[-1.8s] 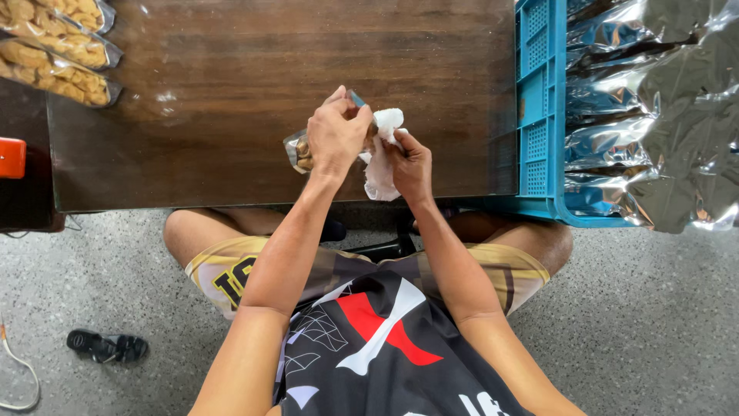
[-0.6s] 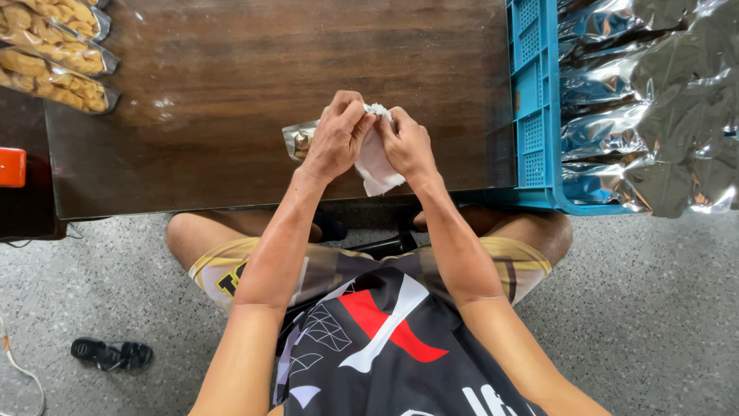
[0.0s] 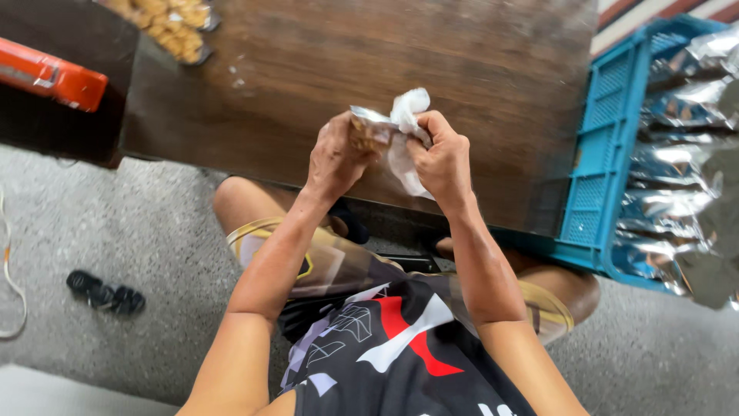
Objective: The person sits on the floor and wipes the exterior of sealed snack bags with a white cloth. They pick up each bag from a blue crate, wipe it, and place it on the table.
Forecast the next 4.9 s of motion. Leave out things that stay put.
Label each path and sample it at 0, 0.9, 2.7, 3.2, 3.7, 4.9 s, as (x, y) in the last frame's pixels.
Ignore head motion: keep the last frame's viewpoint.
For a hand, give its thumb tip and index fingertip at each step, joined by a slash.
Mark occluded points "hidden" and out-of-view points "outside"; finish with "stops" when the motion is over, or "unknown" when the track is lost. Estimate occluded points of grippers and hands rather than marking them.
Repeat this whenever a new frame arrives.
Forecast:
white cloth: (405, 139) (362, 86) (626, 225) (646, 126) (493, 93) (435, 178)
clear and foil snack bag: (368, 132) (178, 43) (170, 42) stops
clear and foil snack bag: hidden hidden (690, 160) (631, 124) (496, 102) (470, 122)
left hand: (376, 156)/(355, 115) (204, 65)/(133, 42) (712, 140)/(717, 134) (637, 129)/(611, 136) (506, 100)/(508, 105) (486, 134)/(478, 86)
right hand: (412, 137)/(410, 126) (428, 60)/(399, 53) (619, 243)/(622, 229) (561, 136)/(635, 114) (478, 154)/(509, 96) (437, 171)/(434, 149)

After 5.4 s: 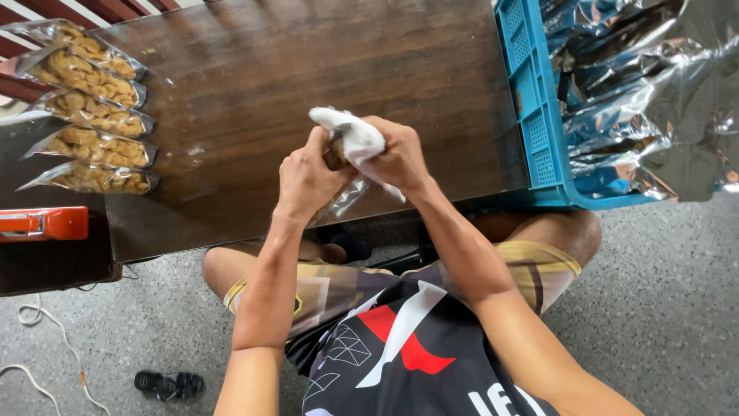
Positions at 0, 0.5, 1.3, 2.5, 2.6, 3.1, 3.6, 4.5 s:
white cloth: (358, 141) (387, 166) (377, 174) (366, 169) (356, 168) (261, 169) (359, 125) (650, 217)
clear and foil snack bag: (342, 168) (341, 172) (342, 159) (330, 158) (320, 166) (153, 192) (120, 207) (120, 207)
left hand: (359, 165)/(332, 135) (366, 167)/(343, 140) (361, 133)/(359, 134) (344, 167)/(325, 145) (336, 192)/(298, 155) (183, 187)/(121, 190) (174, 193)/(124, 214) (667, 136)/(717, 124)
right hand: (353, 153)/(352, 132) (374, 154)/(369, 138) (372, 175)/(378, 144) (368, 162)/(365, 150) (353, 162)/(350, 149) (278, 147)/(271, 130) (394, 114)/(369, 110) (693, 250)/(666, 203)

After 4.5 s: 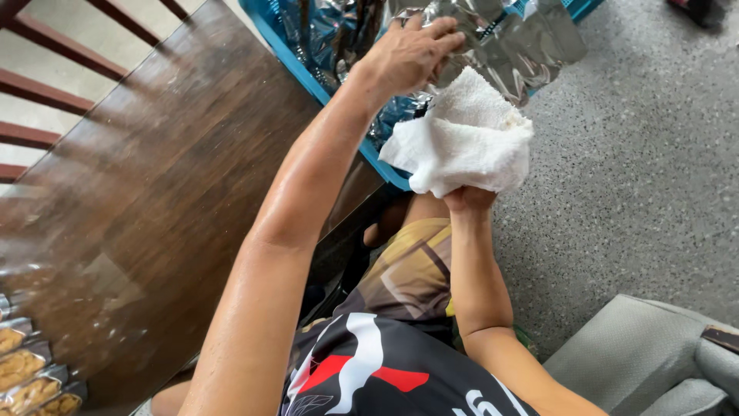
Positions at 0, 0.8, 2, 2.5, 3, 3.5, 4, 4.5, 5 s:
white cloth: (464, 141) (260, 158) (225, 226) (245, 243) (230, 232) (258, 215) (262, 225) (260, 233) (257, 231)
clear and foil snack bag: (421, 29) (211, 149) (156, 264) (174, 258) (189, 279) (210, 249) (204, 248) (203, 253) (189, 258)
left hand: (438, 64)/(464, 33) (230, 182)/(230, 200) (153, 283)/(166, 290) (180, 263)/(143, 245) (196, 276)/(158, 266) (220, 249)/(176, 238) (187, 232)/(191, 235) (195, 225)/(200, 227) (225, 222)/(220, 231)
right hand: (508, 149)/(468, 122) (234, 164)/(238, 111) (215, 250)/(200, 205) (235, 255)/(219, 238) (207, 240)/(196, 224) (248, 225)/(242, 207) (253, 239)/(247, 224) (248, 251)/(243, 232) (260, 252)/(244, 231)

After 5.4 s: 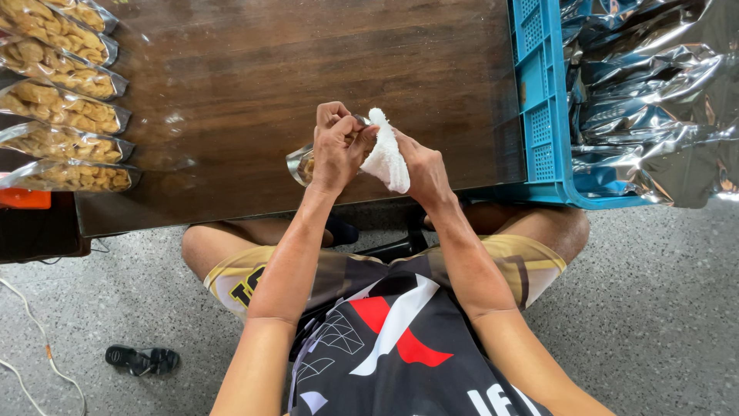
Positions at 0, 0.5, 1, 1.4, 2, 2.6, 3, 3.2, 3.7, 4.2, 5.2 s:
white cloth: (386, 153) (397, 153) (401, 139) (384, 142) (217, 142) (268, 122) (302, 113) (339, 108) (566, 149) (548, 174) (432, 117)
clear and foil snack bag: (318, 156) (316, 159) (313, 161) (331, 155) (88, 202) (78, 154) (87, 169) stops
clear and foil snack bag: hidden hidden hidden hidden hidden hidden hidden hidden hidden (676, 120) (430, 99)
left hand: (381, 130)/(364, 132) (380, 132)/(366, 135) (373, 134)/(367, 134) (336, 175)/(297, 126) (131, 190)/(47, 200) (119, 164)/(49, 160) (111, 177)/(79, 184) (177, 136)/(158, 137) (551, 125)/(565, 116) (626, 175)/(652, 161) (428, 111)/(421, 78)
right hand: (381, 161)/(392, 126) (380, 144)/(383, 131) (390, 136)/(389, 130) (369, 144)/(372, 118) (221, 143)/(215, 126) (282, 117)/(269, 104) (314, 108)/(303, 92) (345, 110)/(330, 91) (577, 159)/(564, 129) (557, 177)/(554, 154) (401, 127)/(433, 77)

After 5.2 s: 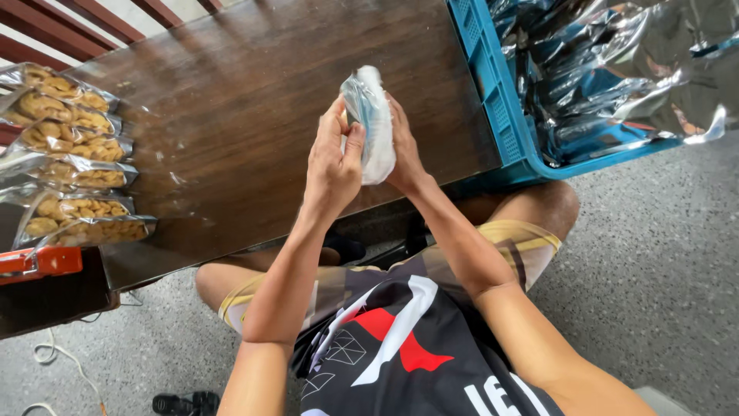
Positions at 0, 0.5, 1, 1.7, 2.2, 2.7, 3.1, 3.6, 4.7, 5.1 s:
white cloth: (376, 127) (333, 119) (344, 143) (390, 157) (344, 167) (375, 174) (364, 184) (371, 179) (362, 170) (280, 200)
clear and foil snack bag: (358, 113) (323, 137) (316, 132) (293, 182) (301, 203) (314, 180) (297, 190) (293, 194) (275, 194) (218, 211)
left hand: (357, 124)/(347, 96) (325, 126)/(327, 136) (324, 140)/(323, 153) (317, 163)/(310, 144) (328, 185)/(326, 171) (322, 141)/(310, 139) (334, 144)/(330, 151) (347, 152)/(336, 159) (330, 164)/(325, 164) (272, 217)/(223, 196)
right hand: (350, 141)/(367, 91) (335, 160)/(328, 120) (337, 148)/(344, 109) (389, 149)/(383, 135) (339, 174)/(330, 150) (361, 173)/(363, 158) (359, 179)/(357, 159) (359, 177)/(357, 162) (355, 175)/(357, 161) (269, 200)/(265, 185)

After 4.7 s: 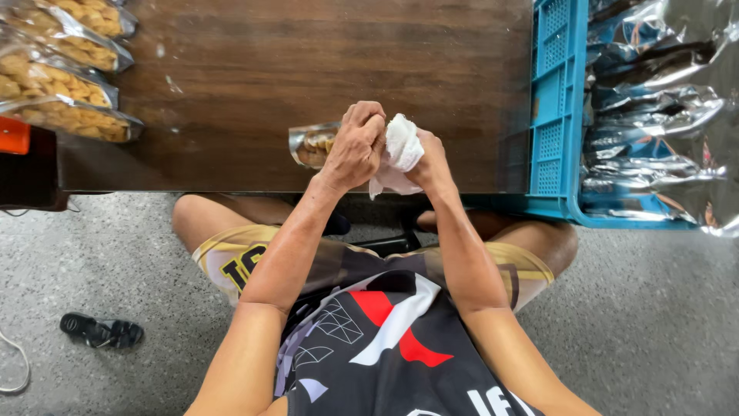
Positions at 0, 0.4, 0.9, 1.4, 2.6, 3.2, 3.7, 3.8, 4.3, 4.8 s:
white cloth: (400, 153) (335, 153) (156, 155) (218, 132) (526, 154) (607, 171) (611, 156) (607, 156) (592, 86) (432, 128)
clear and foil snack bag: (321, 146) (283, 139) (77, 165) (20, 145) (101, 163) stops
clear and foil snack bag: hidden hidden hidden hidden hidden hidden (638, 42) (636, 53) (589, 64) (427, 103)
left hand: (386, 135)/(381, 133) (307, 167)/(271, 127) (142, 146)/(71, 154) (115, 138)/(20, 165) (558, 89)/(541, 77) unknown
right hand: (391, 155)/(397, 142) (323, 149)/(324, 132) (155, 161)/(138, 126) (213, 113)/(213, 97) (602, 182)/(575, 165) (625, 144)/(623, 125) (607, 134)/(620, 115) (611, 133)/(620, 115) (507, 93)/(535, 64) (382, 126)/(404, 84)

